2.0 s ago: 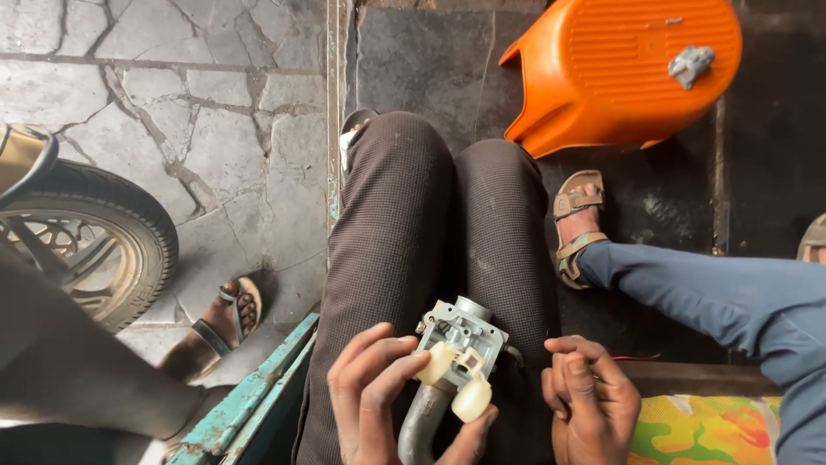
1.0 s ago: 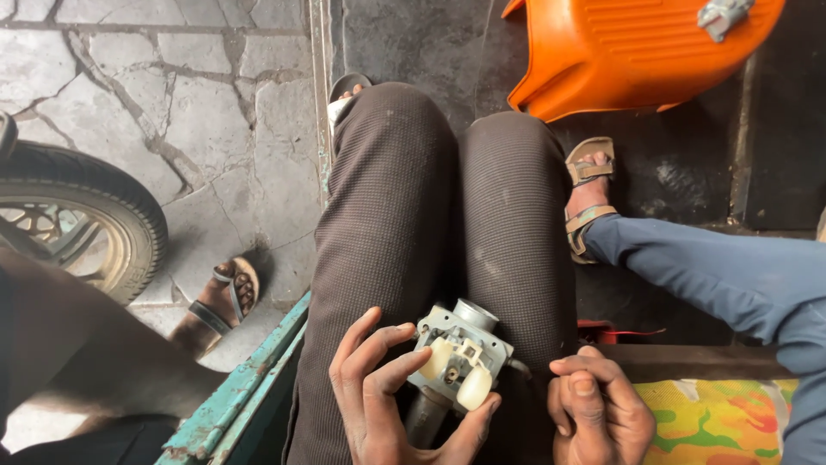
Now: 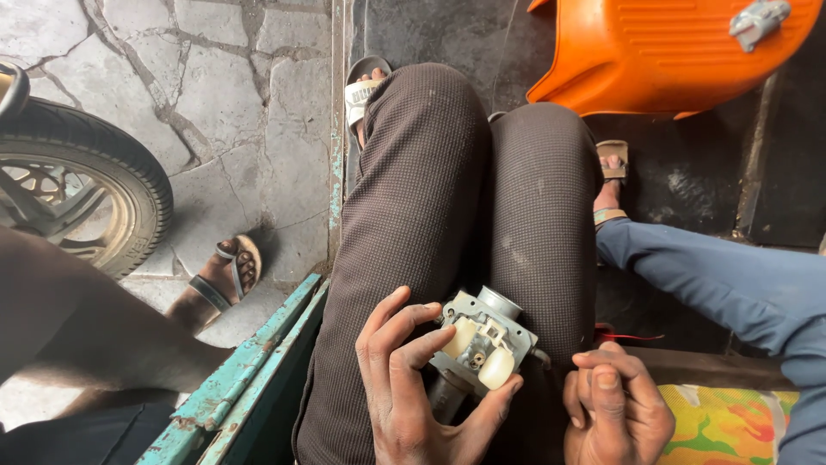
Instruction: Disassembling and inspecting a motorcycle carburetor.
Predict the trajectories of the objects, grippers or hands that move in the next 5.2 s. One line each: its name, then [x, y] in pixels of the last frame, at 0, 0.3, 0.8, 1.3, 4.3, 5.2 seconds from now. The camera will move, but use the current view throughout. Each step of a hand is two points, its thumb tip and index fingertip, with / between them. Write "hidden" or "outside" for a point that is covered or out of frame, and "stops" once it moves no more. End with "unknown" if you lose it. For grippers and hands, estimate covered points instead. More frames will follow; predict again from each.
metal carburetor body with intake pipe: [484, 340] [483, 342] [475, 351] [483, 362] [504, 352] [504, 352]
cream plastic twin float: [479, 351] [479, 352] [414, 377] [425, 370] [477, 424] [530, 418]
left hand: [511, 380]/[445, 332] [512, 381]/[445, 333] [453, 407]/[363, 355] [454, 400]/[373, 351] [390, 452]/[429, 353] [461, 438]/[481, 368]
right hand: [606, 371]/[580, 359] [606, 370]/[580, 359] [495, 343]/[519, 317] [492, 334]/[506, 311] [573, 446]/[545, 432] [567, 415]/[548, 406]

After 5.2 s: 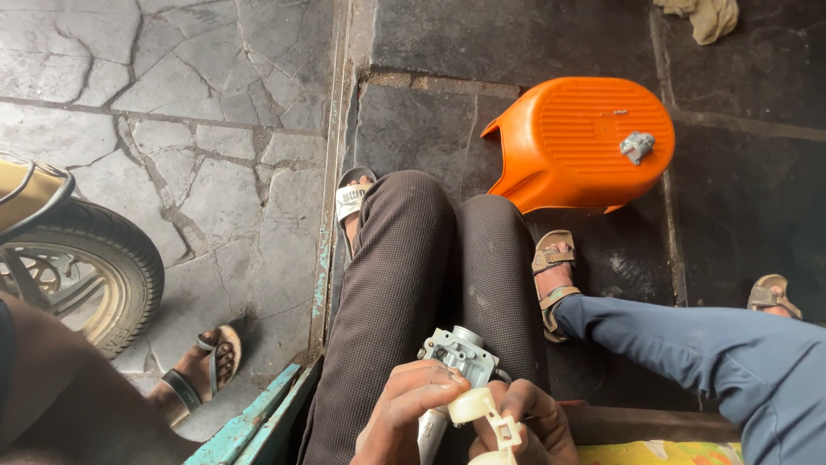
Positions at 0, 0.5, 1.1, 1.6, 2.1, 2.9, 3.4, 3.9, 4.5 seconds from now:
metal carburetor body with intake pipe: [458, 360] [458, 360] [458, 360] [458, 360] [455, 374] [445, 381] stops
cream plastic twin float: [490, 429] [490, 428] [485, 424] [460, 403] [459, 390] [456, 383] stops
left hand: [434, 439]/[448, 388] [437, 444]/[450, 386] [447, 438]/[449, 388] [487, 437]/[428, 382] [483, 421]/[430, 372] [484, 409]/[430, 368] stops
right hand: [522, 428]/[508, 425] [515, 426]/[510, 419] [507, 415]/[492, 407] [545, 387]/[542, 370] [518, 395]/[526, 371] [525, 392]/[528, 379] [525, 393]/[529, 381] [524, 394]/[528, 382] [545, 391]/[542, 377]

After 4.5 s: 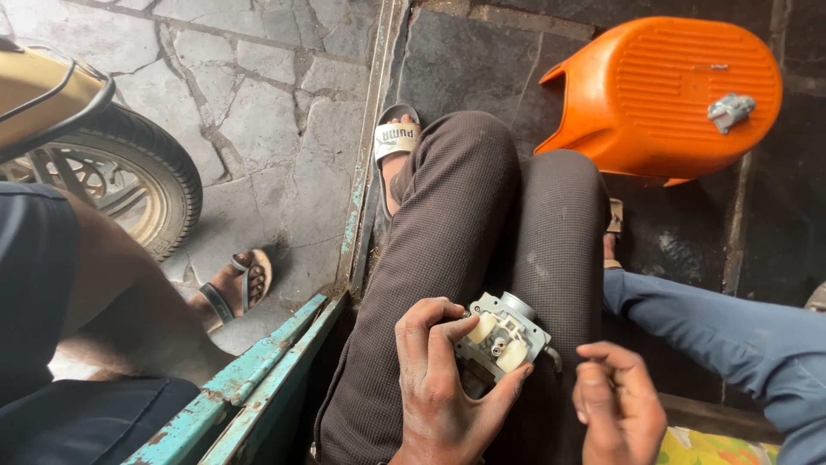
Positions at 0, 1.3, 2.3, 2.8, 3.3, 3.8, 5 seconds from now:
right hand: [586, 367]/[585, 353] [541, 344]/[551, 335] [535, 339]/[541, 335] [534, 346]/[544, 342] [537, 350]/[537, 337] [534, 341]/[549, 332] [518, 331]/[496, 298]

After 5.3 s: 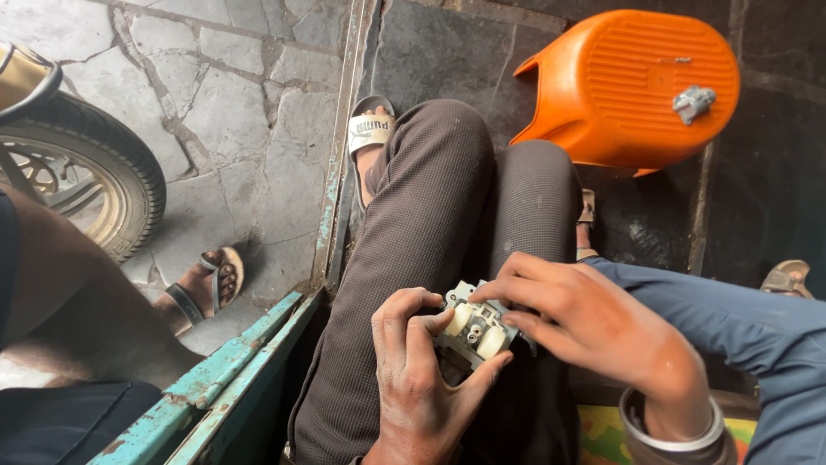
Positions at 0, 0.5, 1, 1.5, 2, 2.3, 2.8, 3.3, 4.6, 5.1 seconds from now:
metal carburetor body with intake pipe: [475, 325] [476, 324] [484, 326] [510, 333] [497, 325] [493, 322] [493, 325] [506, 307] stops
cream plastic twin float: [475, 329] [475, 328] [484, 327] [510, 340] [495, 327] [492, 324] [494, 327] [509, 307] stops
left hand: [501, 356]/[446, 319] [503, 357]/[445, 316] [475, 357]/[424, 292] [471, 303]/[472, 266] [451, 277]/[494, 275] [449, 279]/[495, 273] [435, 281]/[495, 277] [443, 288]/[485, 260] [472, 301]/[487, 256] [476, 302]/[485, 254]
right hand: [505, 319]/[476, 289] [510, 331]/[481, 278] [466, 385]/[532, 294] [486, 377]/[548, 302] [482, 375]/[523, 336] [480, 372]/[515, 336] [481, 372]/[548, 318] [507, 352]/[555, 312] [512, 353]/[551, 312] [510, 352]/[545, 311]

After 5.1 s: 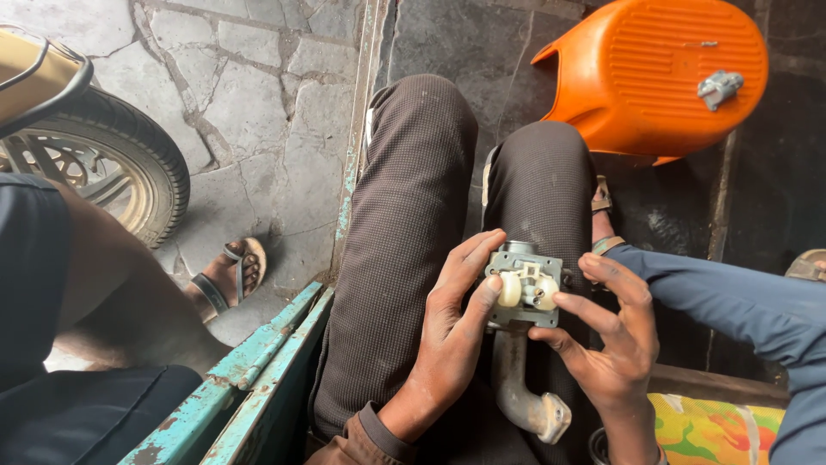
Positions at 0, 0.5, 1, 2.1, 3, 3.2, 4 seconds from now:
metal carburetor body with intake pipe: [524, 288] [523, 287] [530, 290] [517, 318] [428, 300] [440, 299] [494, 293]
cream plastic twin float: [527, 288] [526, 286] [536, 290] [516, 323] hidden hidden hidden
metal carburetor float bowl: [719, 88] [719, 88] [719, 88] [719, 88] [719, 88] [719, 88] [686, 115]
left hand: [495, 282]/[504, 236] [485, 277]/[501, 235] [490, 276]/[512, 240] [485, 249]/[489, 267] [412, 289]/[434, 292] [412, 299]/[421, 299] [455, 267]/[478, 275]
right hand: [530, 333]/[565, 291] [529, 330]/[561, 293] [535, 333]/[611, 279] [596, 460]/[625, 449] [646, 283]/[630, 297] [700, 123]/[688, 143] [717, 139]/[694, 112]

